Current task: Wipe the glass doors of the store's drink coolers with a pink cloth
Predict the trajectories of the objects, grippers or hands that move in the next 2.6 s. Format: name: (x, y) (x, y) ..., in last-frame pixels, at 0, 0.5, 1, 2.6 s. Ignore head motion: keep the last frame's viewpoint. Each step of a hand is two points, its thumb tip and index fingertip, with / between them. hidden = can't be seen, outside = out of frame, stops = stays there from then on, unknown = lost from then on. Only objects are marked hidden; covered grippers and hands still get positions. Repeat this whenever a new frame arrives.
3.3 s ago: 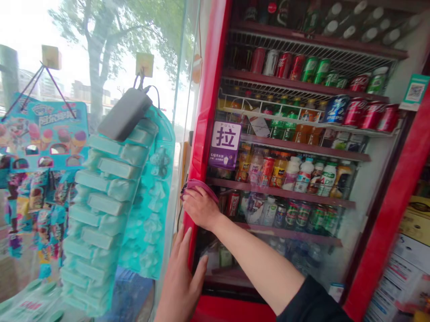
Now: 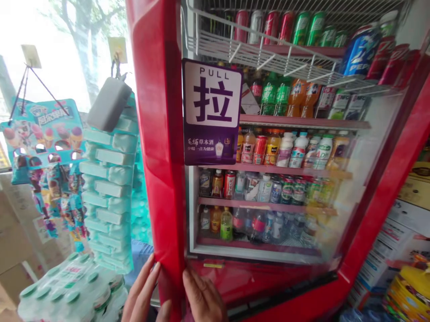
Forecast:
pink cloth: hidden hidden (185, 303) outside
red-framed glass cooler door: (282, 139) (282, 137) (282, 136) (272, 134)

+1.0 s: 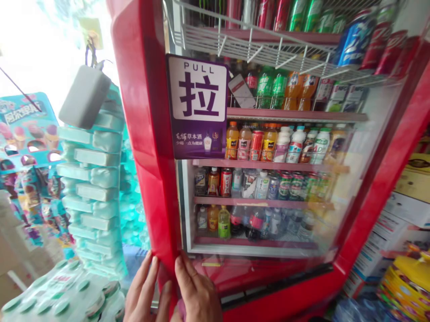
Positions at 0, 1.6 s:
pink cloth: (179, 312) outside
red-framed glass cooler door: (279, 130) (269, 128)
right hand: (183, 301)/(180, 258) outside

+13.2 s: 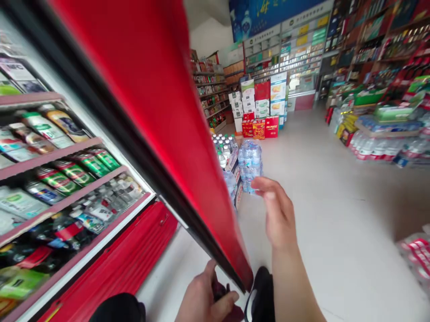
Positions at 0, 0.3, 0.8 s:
pink cloth: (226, 301) outside outside
red-framed glass cooler door: (161, 125) (170, 113) (170, 101)
left hand: (230, 294)/(223, 276) (209, 321)/(211, 306) outside
right hand: (263, 190)/(254, 181) (238, 203)/(258, 177) (250, 178)/(262, 161)

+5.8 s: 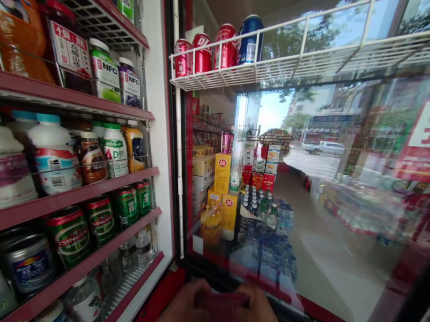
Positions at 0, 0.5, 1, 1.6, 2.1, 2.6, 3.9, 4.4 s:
pink cloth: (220, 303) (211, 184) (209, 175) (205, 164) (195, 148) (209, 148) (275, 155) (211, 149)
left hand: (217, 296)/(216, 291) (201, 178)/(197, 171) (205, 169)/(205, 170) (197, 181)/(200, 164) (189, 163)/(190, 147) (207, 164)/(206, 147) (270, 176)/(273, 153) (212, 166)/(211, 148)
right hand: (232, 304)/(230, 299) (224, 178)/(227, 174) (214, 178)/(213, 177) (205, 187)/(201, 170) (193, 172)/(188, 150) (208, 176)/(206, 152) (274, 178)/(274, 154) (215, 167)/(211, 148)

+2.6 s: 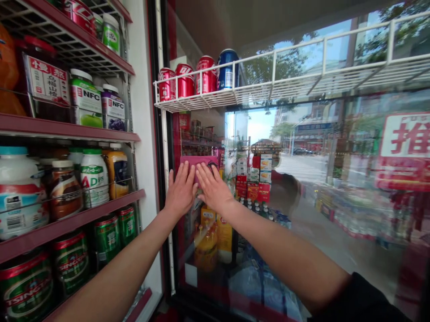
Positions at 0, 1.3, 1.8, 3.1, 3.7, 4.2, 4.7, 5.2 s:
pink cloth: (198, 167) (263, 171) (200, 168) (232, 168) (290, 168) (348, 166) (410, 166) (407, 157)
left hand: (196, 184)/(194, 166) (261, 193)/(261, 169) (201, 185)/(200, 166) (233, 187)/(232, 166) (291, 190)/(291, 165) (352, 190)/(353, 162) (409, 190)/(423, 159) (404, 180)/(415, 151)
right hand: (198, 196)/(195, 171) (265, 194)/(262, 170) (205, 186)/(200, 167) (236, 189)/(232, 167) (292, 194)/(290, 167) (347, 194)/(347, 163) (400, 196)/(410, 163) (407, 179)/(409, 152)

